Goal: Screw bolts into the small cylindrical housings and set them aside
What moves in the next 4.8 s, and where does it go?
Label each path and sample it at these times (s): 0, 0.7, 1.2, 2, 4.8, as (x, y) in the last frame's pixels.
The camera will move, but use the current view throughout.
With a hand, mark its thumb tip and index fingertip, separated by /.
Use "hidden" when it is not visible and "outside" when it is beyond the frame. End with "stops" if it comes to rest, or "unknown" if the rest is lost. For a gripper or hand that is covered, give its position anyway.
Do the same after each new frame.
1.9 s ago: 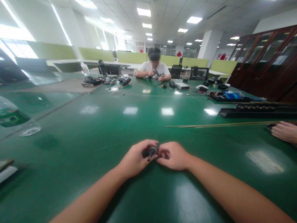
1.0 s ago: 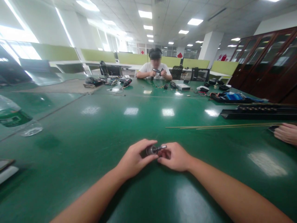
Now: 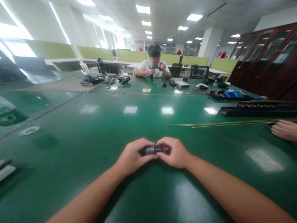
small cylindrical metal housing with shaft: (149, 150) (150, 151) (149, 150) (147, 149) outside
left hand: (156, 156)/(155, 147) (155, 156)/(155, 148) (154, 155)/(155, 148) (152, 154)/(151, 147) (115, 164)/(115, 150)
right hand: (159, 155)/(156, 149) (158, 155)/(158, 154) (159, 155)/(159, 153) (160, 153)/(160, 151) (155, 150)/(162, 157)

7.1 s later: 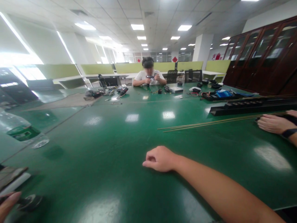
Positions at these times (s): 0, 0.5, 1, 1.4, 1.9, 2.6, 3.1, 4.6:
small cylindrical metal housing with shaft: hidden hidden hidden (140, 147) (143, 151) (143, 154) (142, 148) (141, 148)
right hand: (143, 166)/(148, 164) (145, 168)/(149, 165) (145, 169)/(149, 166) (154, 156)/(153, 153) (153, 161)/(153, 159) (153, 162)/(155, 161) (154, 154)/(155, 153) (152, 151)/(150, 149)

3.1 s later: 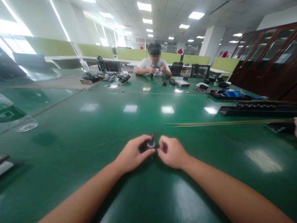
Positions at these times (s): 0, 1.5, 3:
small cylindrical metal housing with shaft: (151, 144) (150, 144) (141, 136)
left hand: (154, 150)/(154, 142) (153, 147)/(153, 143) (145, 140)/(143, 134)
right hand: (160, 151)/(162, 150) (158, 147)/(157, 145) (160, 141)/(160, 139)

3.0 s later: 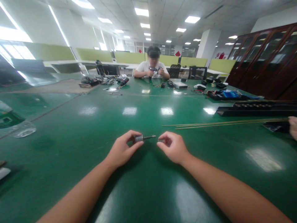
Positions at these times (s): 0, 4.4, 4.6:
small cylindrical metal housing with shaft: (139, 138) (85, 146) (143, 139)
left hand: (143, 142)/(142, 137) (98, 147)/(91, 142) (149, 143)/(146, 137)
right hand: (158, 143)/(159, 141) (147, 170)/(148, 165) (158, 147)/(161, 152)

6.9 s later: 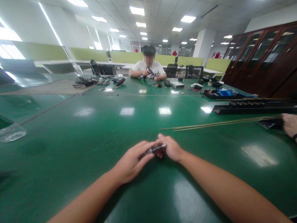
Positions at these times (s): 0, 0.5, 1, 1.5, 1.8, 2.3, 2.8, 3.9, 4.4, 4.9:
small cylindrical metal housing with shaft: (149, 151) (143, 147) (144, 148) (144, 148) (143, 147) (141, 146) (138, 143) hidden hidden outside
small dark threaded bolt: (158, 149) (154, 145) (155, 147) (155, 147) (155, 146) (155, 145) (155, 143) (151, 155) (153, 158) hidden
left hand: (151, 155)/(159, 144) (145, 151)/(148, 138) (147, 152)/(149, 141) (148, 152)/(150, 146) (147, 151)/(149, 144) (145, 150)/(147, 143) (143, 148)/(144, 140) unknown
right hand: (159, 133)/(156, 152) (152, 149)/(151, 140) (152, 152)/(150, 149) (152, 151)/(151, 149) (152, 150)/(152, 147) (152, 148)/(153, 146) (153, 146)/(155, 145) (145, 162)/(148, 158) (146, 166)/(148, 162) (146, 165)/(148, 162)

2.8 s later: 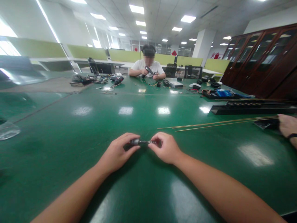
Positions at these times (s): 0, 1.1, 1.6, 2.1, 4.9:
small cylindrical metal housing with shaft: (135, 142) hidden hidden outside hidden
small dark threaded bolt: (153, 142) (148, 155) (150, 157) hidden hidden
right hand: (150, 145)/(152, 144) (142, 161)/(145, 157) (142, 166)/(144, 161) (142, 164)/(145, 161) (142, 167)/(139, 161)

